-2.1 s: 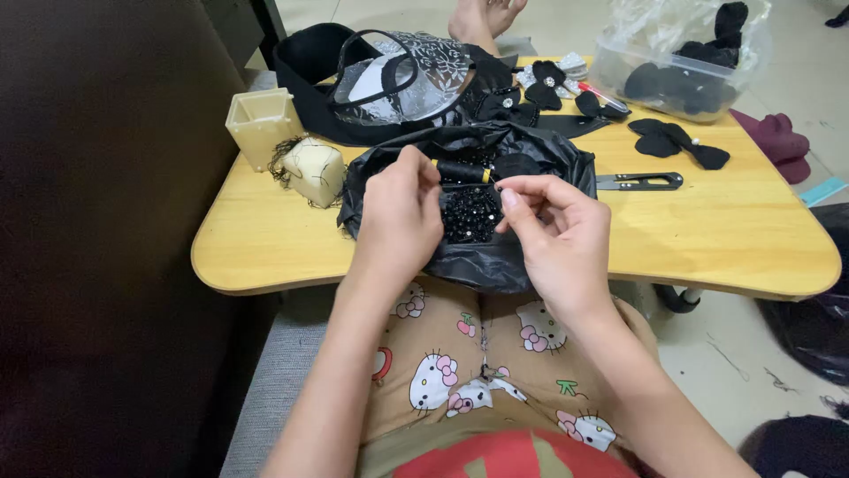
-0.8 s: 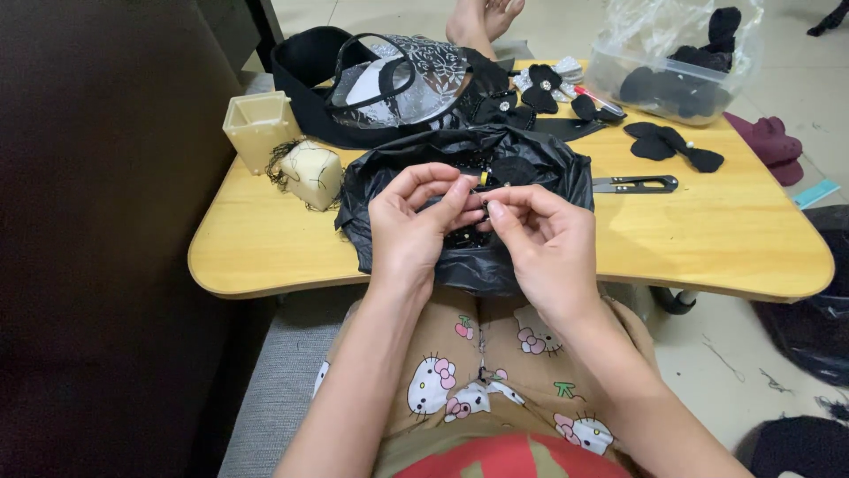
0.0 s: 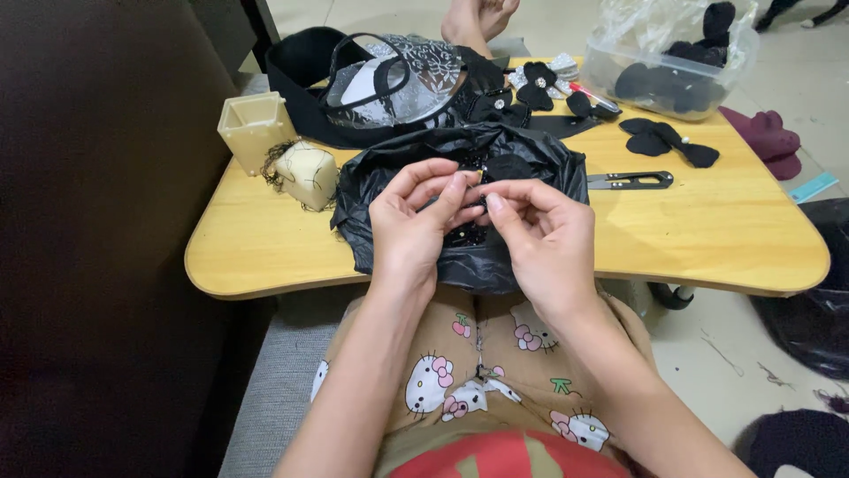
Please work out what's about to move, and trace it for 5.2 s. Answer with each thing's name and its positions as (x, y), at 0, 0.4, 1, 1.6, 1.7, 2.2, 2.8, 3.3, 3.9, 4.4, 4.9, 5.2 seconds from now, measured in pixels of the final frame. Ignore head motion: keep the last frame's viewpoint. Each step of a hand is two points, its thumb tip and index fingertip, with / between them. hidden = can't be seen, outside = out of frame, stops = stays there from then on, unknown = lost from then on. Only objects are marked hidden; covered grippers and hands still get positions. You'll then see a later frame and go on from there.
black fabric bow with rhinestone: (507, 167) (507, 167) (507, 167) (507, 167) (507, 167) hidden hidden hidden hidden hidden hidden (484, 175)
thin sewing needle: (483, 195) (483, 196) (488, 194) (500, 173) hidden hidden hidden hidden hidden hidden hidden hidden
left hand: (462, 175)/(455, 167) (461, 173)/(455, 165) (472, 177)/(467, 165) (501, 195)/(491, 171) (504, 195)/(486, 164) (486, 183)/(501, 148) (503, 167)/(538, 130) (503, 167)/(526, 141) (474, 156)/(497, 159) (481, 173)/(500, 182) (478, 178)/(488, 162) (482, 189)/(487, 174)
right hand: (492, 195)/(484, 183) (494, 193)/(486, 183) (495, 191)/(489, 180) (498, 185)/(509, 171) (499, 181)/(501, 171) (590, 136)/(572, 148) (519, 177)/(507, 184) (535, 158)/(519, 164) (519, 172)/(516, 159) (496, 195)/(492, 175) (498, 173)/(493, 179) (498, 172)/(493, 178)

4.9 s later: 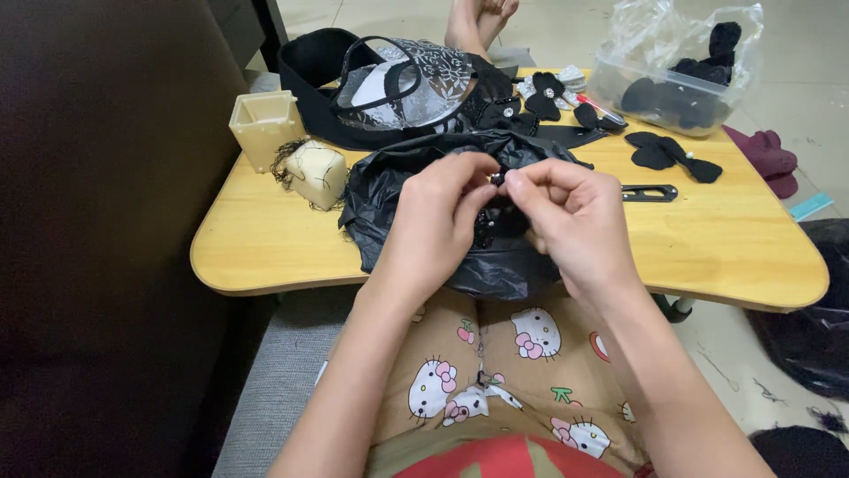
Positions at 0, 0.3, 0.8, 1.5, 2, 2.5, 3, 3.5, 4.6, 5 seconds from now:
black fabric bow with rhinestone: hidden (495, 180) (492, 181) (487, 182) (455, 178) (466, 188) (480, 189) (477, 196) (404, 169) (431, 173)
thin sewing needle: hidden hidden hidden hidden hidden hidden hidden (504, 201) (523, 177) (500, 179)
left hand: (489, 183)/(501, 168) (492, 194)/(498, 180) (504, 184)/(499, 189) (473, 195)/(469, 190) (459, 191)/(460, 191) (467, 204)/(473, 201) (478, 201)/(483, 205) (504, 226)/(498, 230) (422, 187)/(423, 190) (451, 191)/(449, 193)
right hand: (510, 179)/(504, 184) (510, 178)/(505, 184) (508, 195)/(496, 192) (482, 220)/(463, 226) (500, 212)/(492, 214) (511, 211)/(503, 209) (507, 205)/(502, 208) (506, 204)/(505, 210) (531, 176)/(532, 180) (556, 161)/(544, 177)

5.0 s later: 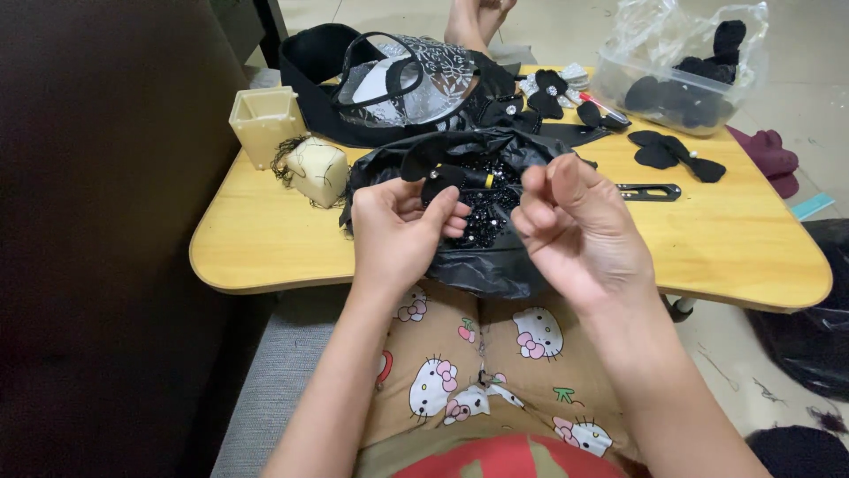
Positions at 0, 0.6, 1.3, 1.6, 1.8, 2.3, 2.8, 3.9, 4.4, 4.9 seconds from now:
black fabric bow with rhinestone: (434, 171) (414, 166) (425, 168) (427, 169) (429, 170) (437, 174) (441, 177) (448, 186) (437, 182) (445, 185)
thin sewing needle: (503, 178) (465, 181) (464, 186) (465, 188) (465, 188) (469, 192) (472, 191) (474, 202) hidden hidden
left hand: (453, 189)/(451, 191) (445, 175)/(446, 178) (457, 177)/(453, 177) (459, 178)/(457, 177) (461, 180)/(457, 180) (464, 181)/(461, 184) (470, 183)/(467, 189) (474, 203)/(471, 210) (464, 197)/(462, 197) (467, 202)/(465, 203)
right hand: (561, 159)/(549, 176) (473, 191)/(465, 194) (470, 196)/(463, 197) (470, 199)/(464, 197) (469, 198)/(462, 198) (474, 198)/(465, 198) (478, 201)/(467, 198) (481, 209)/(470, 211) (463, 209)/(459, 206) (464, 203)/(470, 211)

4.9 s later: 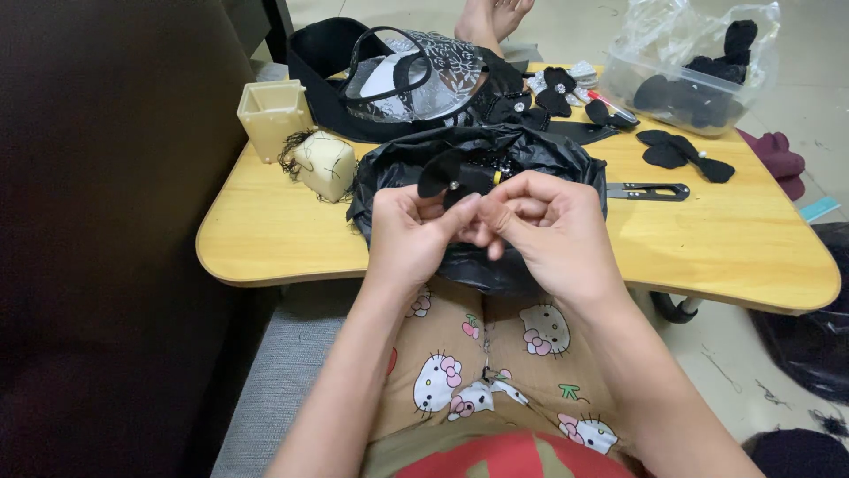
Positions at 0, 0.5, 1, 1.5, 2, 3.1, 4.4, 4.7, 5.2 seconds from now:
black fabric bow with rhinestone: (452, 181) (426, 165) (465, 175) (458, 171) (492, 183) (462, 184) (473, 188) stops
left hand: (474, 197)/(472, 198) (458, 180)/(470, 176) (484, 193)/(498, 197) (488, 196)/(492, 202) (508, 198)/(517, 216) (488, 172)/(497, 198) (506, 175)/(511, 201) (508, 173)/(519, 193) (512, 174)/(523, 194)
right hand: (472, 198)/(477, 206) (516, 166)/(504, 171) (528, 165)/(515, 166) (629, 119)/(618, 130) (515, 183)/(517, 186) (524, 190)/(525, 191) (515, 188)/(517, 193) stops

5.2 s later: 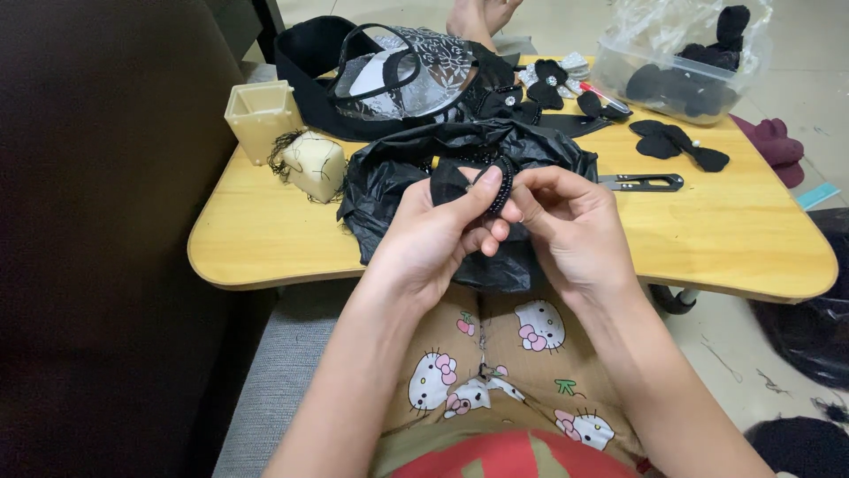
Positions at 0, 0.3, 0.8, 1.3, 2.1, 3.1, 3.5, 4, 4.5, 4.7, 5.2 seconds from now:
black fabric bow with rhinestone: (467, 185) (463, 186) (435, 182) (443, 178) (445, 180) (459, 180) (479, 189) (496, 171) (468, 160) (472, 165) (496, 176)
thin sewing needle: (512, 186) (506, 186) (495, 185) (485, 184) (485, 187) (497, 194) (542, 174) (598, 149) (656, 124) hidden hidden
left hand: (500, 170)/(512, 190) (492, 173)/(497, 189) (457, 172)/(453, 187) (470, 166)/(468, 185) (470, 167)/(468, 187) (480, 164)/(485, 179) (494, 192)/(497, 186) (500, 194)/(500, 186) (461, 183)/(472, 203) (463, 191)/(474, 210) (495, 192)/(497, 224)
right hand: (505, 189)/(507, 184) (506, 182)/(515, 160) (560, 140)/(566, 155) (492, 192)/(492, 206) (492, 194)/(493, 206) (502, 188)/(498, 199) (510, 188)/(513, 190) (529, 167)/(529, 164) (644, 127)/(633, 140) (634, 129)/(621, 150) (519, 189)/(527, 205)

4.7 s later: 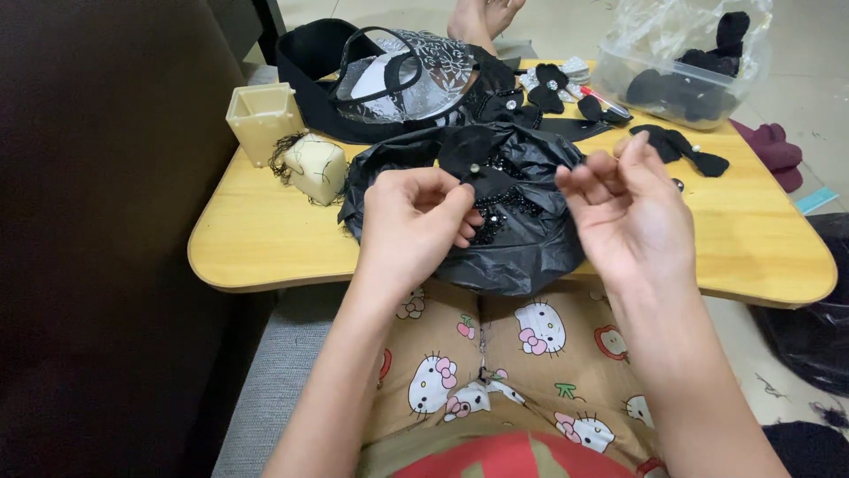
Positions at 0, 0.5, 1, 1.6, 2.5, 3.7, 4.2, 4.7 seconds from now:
black fabric bow with rhinestone: (474, 167) (498, 179) (468, 195) (499, 204) (506, 211) (506, 211) (523, 201) (494, 188)
thin sewing needle: hidden hidden hidden (595, 142) (607, 183) hidden hidden hidden
left hand: (464, 193)/(475, 213) (496, 194)/(498, 226) (491, 216)/(481, 240) (439, 175)/(446, 168) (387, 186)/(403, 185) (470, 195)/(475, 188) (520, 210)/(513, 195) (515, 187)/(516, 189)
right hand: (635, 133)/(621, 154) (520, 192)/(528, 208) (564, 165)/(567, 178) (587, 146)/(582, 154) (610, 162)/(615, 167) (628, 157)/(628, 160) (651, 150)/(647, 151) (563, 170)/(563, 172)

